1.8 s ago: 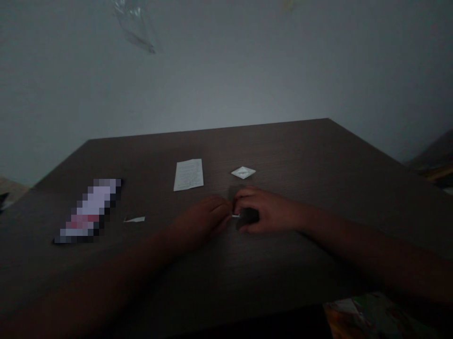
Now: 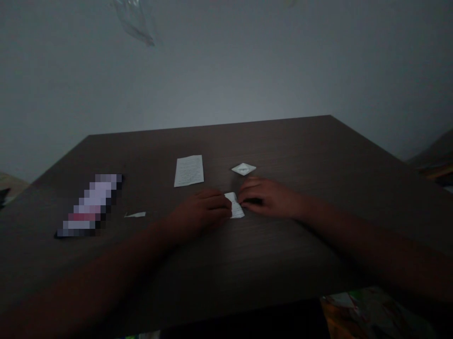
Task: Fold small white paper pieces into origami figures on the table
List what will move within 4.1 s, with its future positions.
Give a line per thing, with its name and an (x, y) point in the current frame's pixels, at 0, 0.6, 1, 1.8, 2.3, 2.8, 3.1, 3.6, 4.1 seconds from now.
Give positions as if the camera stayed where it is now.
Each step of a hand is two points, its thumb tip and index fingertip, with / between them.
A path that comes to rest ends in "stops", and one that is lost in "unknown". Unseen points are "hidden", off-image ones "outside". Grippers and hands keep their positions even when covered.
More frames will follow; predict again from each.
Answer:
left hand: (228, 216)/(230, 221) (227, 217)/(229, 226) (227, 218)/(229, 226) (226, 219)/(228, 228) (223, 220)/(227, 229) (221, 220)/(225, 228) (224, 215)/(226, 218) (226, 212)/(229, 202) (225, 205)/(225, 195)
right hand: (241, 205)/(237, 209) (237, 215)/(237, 213) (237, 215)/(237, 213) (239, 213)/(236, 210) (240, 218)/(236, 210) (239, 214)/(235, 212) (238, 213)/(238, 212) (234, 218)/(230, 203) (236, 198)/(241, 201)

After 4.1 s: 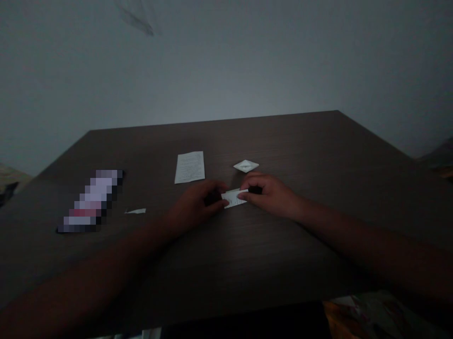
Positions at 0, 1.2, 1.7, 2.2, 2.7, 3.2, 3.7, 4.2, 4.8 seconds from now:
left hand: (225, 202)/(226, 193) (209, 201)/(220, 203) (211, 202)/(223, 209) (215, 205)/(223, 203) (227, 207)/(228, 206) stops
right hand: (236, 196)/(241, 198) (236, 213)/(229, 210) (236, 215)/(229, 209) (235, 216)/(228, 209) (233, 215)/(232, 205) (236, 207)/(235, 206) (234, 206)/(234, 205) stops

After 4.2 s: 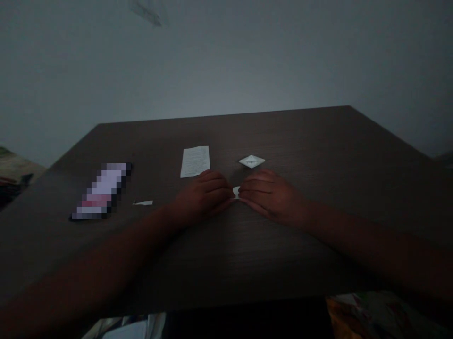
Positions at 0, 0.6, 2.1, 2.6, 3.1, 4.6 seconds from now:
small white paper piece, partly folded: (236, 193) (237, 193) (237, 200) (239, 203) (238, 203) (235, 204)
left hand: (234, 199)/(233, 201) (233, 201)/(233, 203) (230, 208)/(231, 215) unknown
right hand: (240, 198)/(233, 200) (241, 199)/(235, 199) (244, 209)/(241, 205) (246, 198)/(246, 201) (244, 195)/(244, 196) (241, 212)/(237, 197)

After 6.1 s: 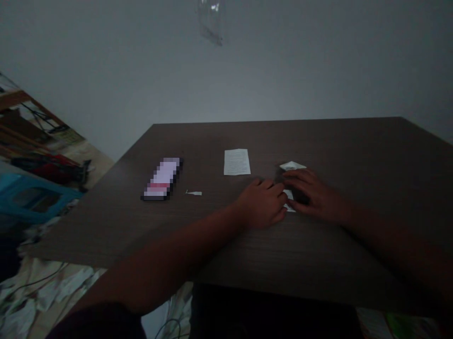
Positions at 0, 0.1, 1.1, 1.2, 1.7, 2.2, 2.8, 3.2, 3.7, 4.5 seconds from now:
small white paper piece, partly folded: (288, 201) (289, 201) (296, 200) (295, 199) (283, 201) (274, 198) (272, 195) (273, 193) (276, 192) (274, 196)
left hand: (285, 209)/(279, 201) (287, 209)/(280, 202) (304, 219)/(293, 208) (303, 219)/(291, 207) (280, 209)/(278, 199) (271, 205)/(274, 199) (265, 201)/(267, 198) (271, 196)/(267, 196) (268, 204)/(270, 203) (270, 208)/(266, 210)

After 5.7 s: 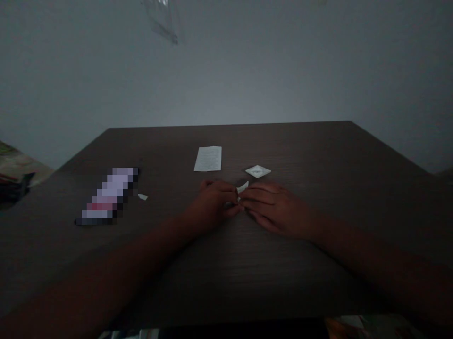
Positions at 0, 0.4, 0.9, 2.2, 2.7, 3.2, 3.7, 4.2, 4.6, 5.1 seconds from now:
right hand: (250, 211)/(236, 206) (251, 206)/(237, 203) (247, 202)/(243, 203) (243, 224)/(238, 198) (241, 224)/(236, 196) (243, 222)/(238, 198) (243, 221)/(238, 197) (243, 221)/(238, 196) stops

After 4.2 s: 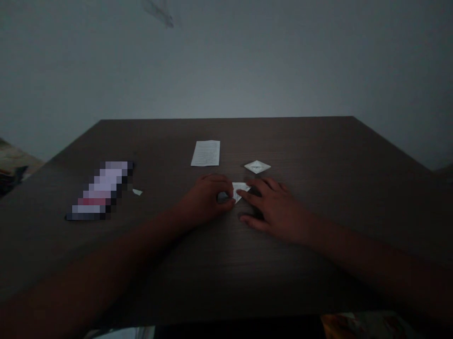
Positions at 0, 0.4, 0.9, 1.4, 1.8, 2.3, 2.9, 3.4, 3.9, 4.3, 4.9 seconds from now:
small white paper piece, partly folded: (236, 191) (236, 192) (236, 192) (236, 192) (236, 191) (234, 193) (234, 191) (235, 191) (237, 198) stops
left hand: (232, 200)/(232, 200) (231, 199)/(232, 200) (231, 200)/(231, 200) (233, 201)/(231, 201) (232, 200)/(231, 199) (233, 201)/(236, 193) (233, 201)/(237, 193) (232, 200)/(235, 194) (233, 207)/(241, 200) (233, 210)/(242, 199) (230, 210)/(240, 199)
right hand: (240, 217)/(236, 192) (239, 217)/(235, 192) (237, 218)/(235, 192) (236, 218)/(234, 192) (236, 218)/(235, 192) (237, 218)/(231, 190) (242, 217)/(234, 200) (251, 204)/(244, 189) (244, 202)/(243, 199) (239, 209)/(241, 200) (247, 211)/(238, 204)

